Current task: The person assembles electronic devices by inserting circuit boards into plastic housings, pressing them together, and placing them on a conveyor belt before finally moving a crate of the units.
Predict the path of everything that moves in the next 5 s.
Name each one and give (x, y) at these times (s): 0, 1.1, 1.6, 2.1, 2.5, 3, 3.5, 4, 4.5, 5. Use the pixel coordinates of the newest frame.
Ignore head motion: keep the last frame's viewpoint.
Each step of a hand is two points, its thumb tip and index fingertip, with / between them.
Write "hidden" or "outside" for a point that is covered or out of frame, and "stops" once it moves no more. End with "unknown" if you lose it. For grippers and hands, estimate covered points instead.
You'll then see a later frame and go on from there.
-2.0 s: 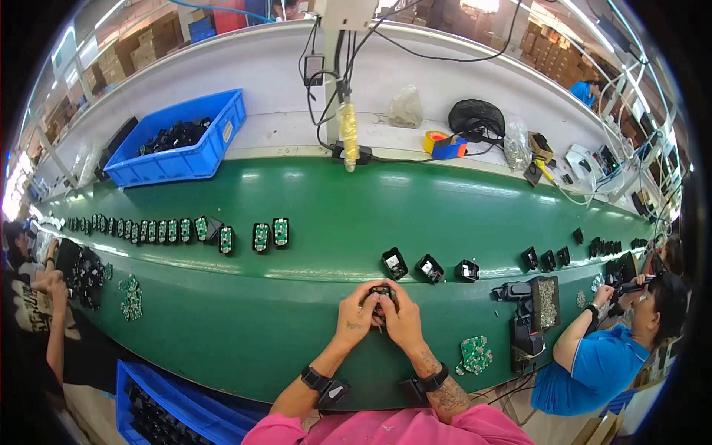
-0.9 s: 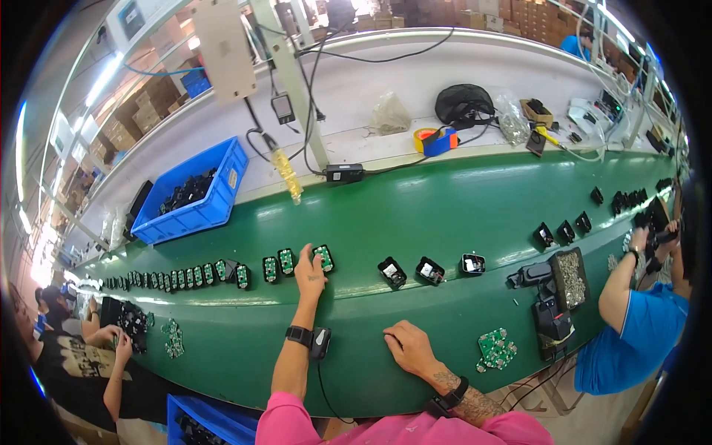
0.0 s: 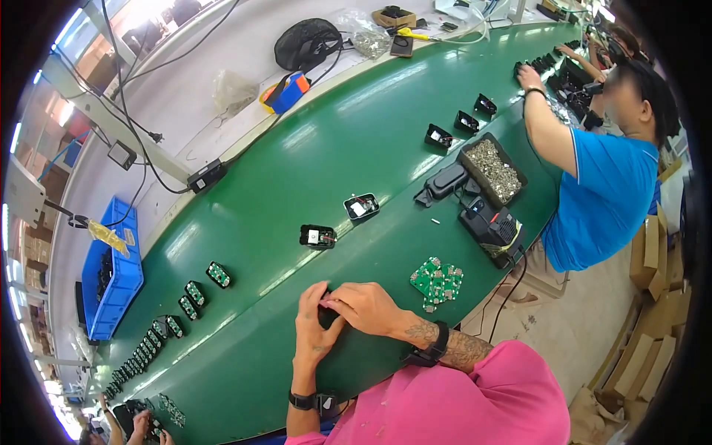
black plastic housing: (327, 310) (364, 331) (359, 338) (357, 336) (349, 322) (334, 321) (315, 326) (310, 331) (321, 331) (312, 332)
green circuit board: hidden (379, 314) (356, 324) (355, 322) (347, 315) (324, 324) (332, 306) (323, 330) (328, 335) (329, 327)
left hand: (342, 314)/(326, 287) (367, 328)/(373, 341) (363, 335)/(366, 341) (362, 326)/(369, 338) (364, 319)/(366, 309) (339, 315)/(343, 307) (334, 318)/(316, 298) (330, 338)/(307, 307) (340, 336)/(320, 309) (330, 336)/(309, 308)
right hand: (332, 308)/(332, 300) (390, 339)/(372, 295) (379, 335)/(366, 322) (379, 327)/(370, 320) (371, 320)/(361, 314) (345, 324)/(340, 320) (347, 304)/(342, 297) (341, 329)/(328, 316) (333, 333)/(327, 329) (339, 332)/(342, 328)

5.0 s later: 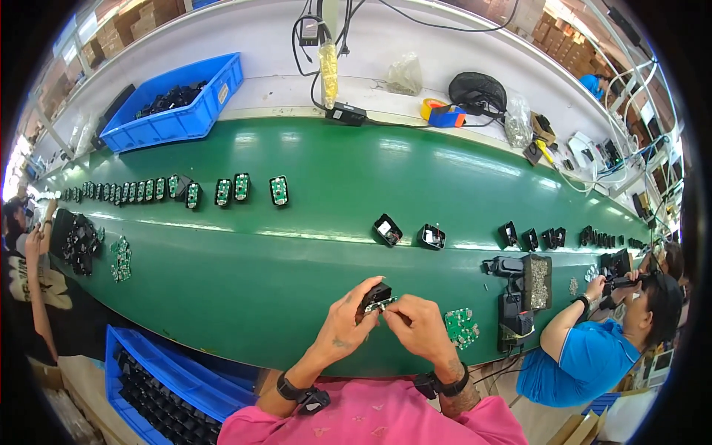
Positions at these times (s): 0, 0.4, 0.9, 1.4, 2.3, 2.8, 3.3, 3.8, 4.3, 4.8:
black plastic housing: (374, 298) (385, 299) (380, 269) (375, 260) (376, 257) (375, 254) (382, 257) (382, 253) (362, 258) (365, 261)
green circuit board: (380, 305) (387, 308) (384, 279) (378, 257) (375, 257) (374, 254) (382, 257) (383, 252) (362, 256) (365, 258)
left hand: (375, 312)/(378, 278) (380, 318)/(389, 284) (381, 284)/(382, 253) (384, 273)/(387, 240) (372, 253)/(375, 228) (370, 260)/(376, 232) (374, 260)/(386, 232) (374, 261)/(385, 236) (358, 253)/(363, 242) (356, 258)/(359, 243)
right hand: (388, 314)/(390, 313) (395, 316)/(396, 317) (397, 285)/(399, 282) (390, 261)/(388, 266) (391, 250)/(394, 254) (380, 263)/(381, 270) (387, 258)/(385, 269) (391, 258)/(393, 264) (370, 260)/(374, 241) (368, 259)/(370, 240)

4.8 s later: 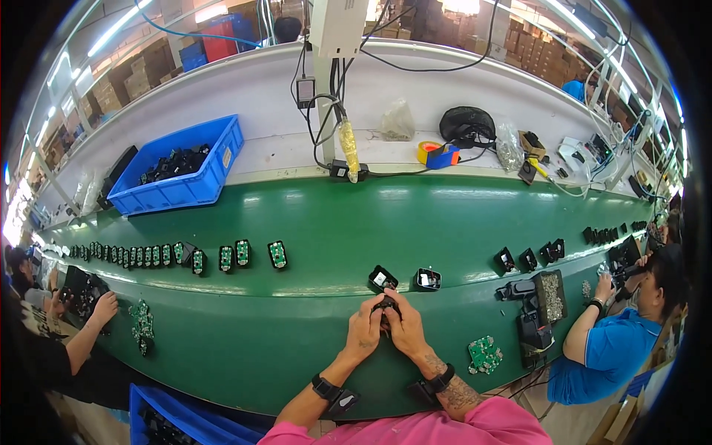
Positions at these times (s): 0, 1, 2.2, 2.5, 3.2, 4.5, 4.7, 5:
black plastic housing: (386, 309) (378, 319) (301, 256) stops
black plastic housing: (383, 279) (383, 279) (381, 280) (399, 293) (417, 321) (424, 323) stops
green circuit board: (386, 307) (379, 318) (301, 255) stops
green circuit board: hidden hidden hidden (471, 348) (435, 326) (423, 332) (424, 326) (420, 326)
left hand: (378, 308)/(379, 294) (375, 313)/(380, 302) (373, 284)/(361, 259) (388, 307)/(390, 297) (419, 326)/(421, 329) (432, 343)/(431, 313) (426, 332)/(429, 306) (427, 333)/(431, 304)
right hand: (389, 307)/(388, 290) (375, 329)/(386, 305) (431, 356)/(438, 348) (461, 364)/(476, 353) (446, 321)/(439, 326) (430, 322)/(437, 321) (435, 319)/(441, 319) (431, 328)/(431, 323)

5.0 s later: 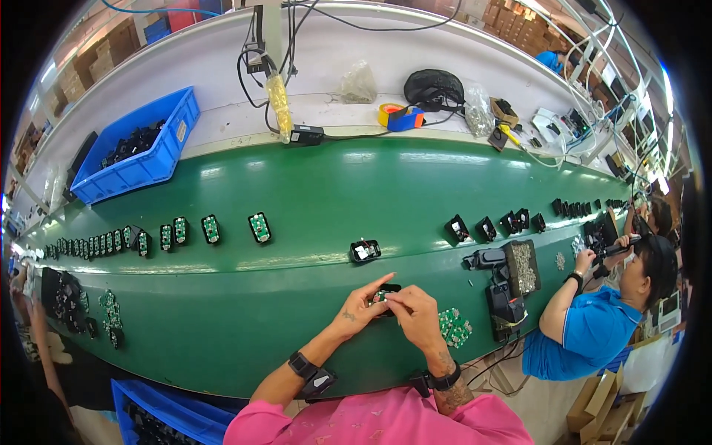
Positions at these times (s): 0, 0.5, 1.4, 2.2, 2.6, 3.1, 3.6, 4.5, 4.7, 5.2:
left hand: (390, 305)/(393, 274) (387, 300)/(390, 276) (390, 305)/(397, 285) (385, 299)/(385, 274) (387, 303)/(388, 275) (381, 297)/(386, 275) (373, 293)/(381, 269) (377, 292)/(380, 279) (373, 290)/(376, 277) (367, 282)/(376, 283)
right hand: (394, 301)/(393, 295) (399, 300)/(400, 300) (397, 306)/(401, 308) (398, 297)/(401, 298) (397, 297)/(398, 297) (391, 298)/(395, 306) (388, 289)/(391, 298) (385, 291)/(387, 272) (383, 291)/(385, 272) (373, 306)/(385, 276)

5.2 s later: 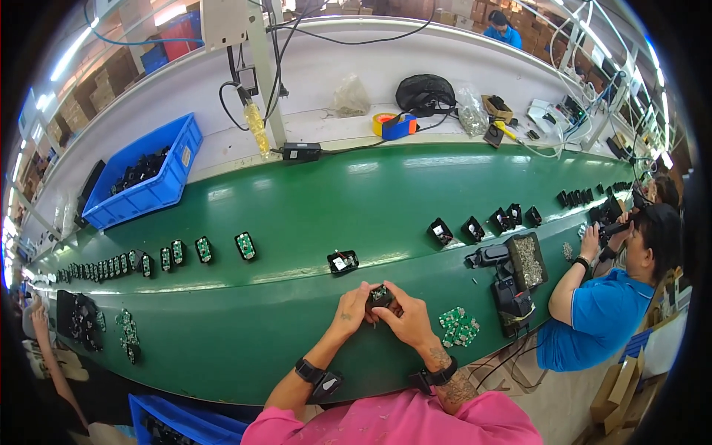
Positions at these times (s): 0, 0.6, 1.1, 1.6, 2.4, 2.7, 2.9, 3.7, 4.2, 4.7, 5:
black plastic housing: (380, 298) (288, 243) (273, 244) stops
black plastic housing: (343, 263) (343, 263) (360, 262) (398, 288) (389, 309) (392, 315) (391, 314) (389, 300) stops
green circuit board: (379, 296) (288, 243) (273, 244) stops
green circuit board: hidden hidden (449, 318) (449, 318) (401, 310) (395, 317) (392, 320) (388, 309) (388, 312) stops
left hand: (369, 289)/(379, 289) (303, 256)/(275, 230) (335, 269)/(318, 248) (364, 295)/(369, 291) (388, 313)/(392, 312) (390, 321)/(395, 316) (393, 328)/(396, 310) (389, 319)/(392, 291) stops
right hand: (376, 311)/(386, 282) (375, 341)/(375, 328) (370, 339)/(371, 329) (447, 322)/(458, 305) (405, 318)/(406, 297) (401, 319)/(399, 311) (400, 316)/(404, 309) (397, 310)/(398, 306) (392, 313)/(389, 310) (402, 311)/(402, 311) (402, 317)/(403, 318)

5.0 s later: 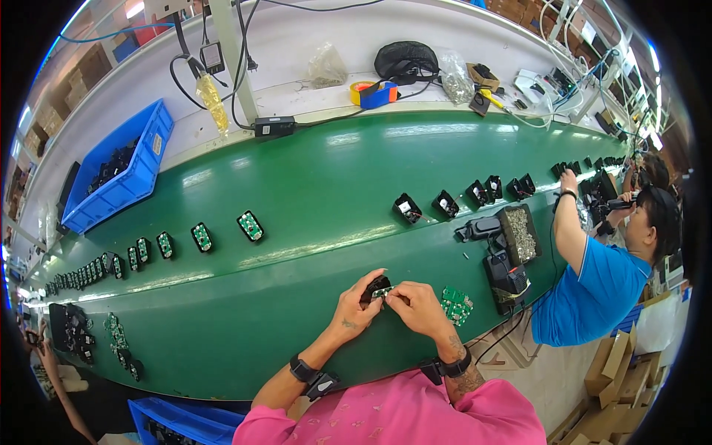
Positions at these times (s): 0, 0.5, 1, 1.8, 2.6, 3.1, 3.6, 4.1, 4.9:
black plastic housing: (376, 287) (378, 291) (385, 292) (369, 283) (365, 276) (357, 271) (350, 273) (346, 267) (273, 208)
green circuit board: (380, 293) (383, 297) (391, 295) (374, 283) (366, 277) (359, 271) (350, 270) (345, 264) (275, 208)
left hand: (379, 300)/(379, 269) (381, 305)/(384, 273) (384, 303)/(389, 272) (371, 295)/(370, 264) (361, 281)/(357, 257) (354, 271)/(352, 252) (345, 269)/(346, 255) (339, 264)/(338, 252) (267, 202)/(254, 187)
right hand: (391, 298)/(392, 299) (395, 302)/(396, 302) (396, 298)/(400, 299) (381, 285)/(385, 295) (372, 279)/(379, 284) (364, 271)/(375, 280) (353, 271)/(354, 250) (348, 266)/(348, 247) (329, 276)/(330, 269)

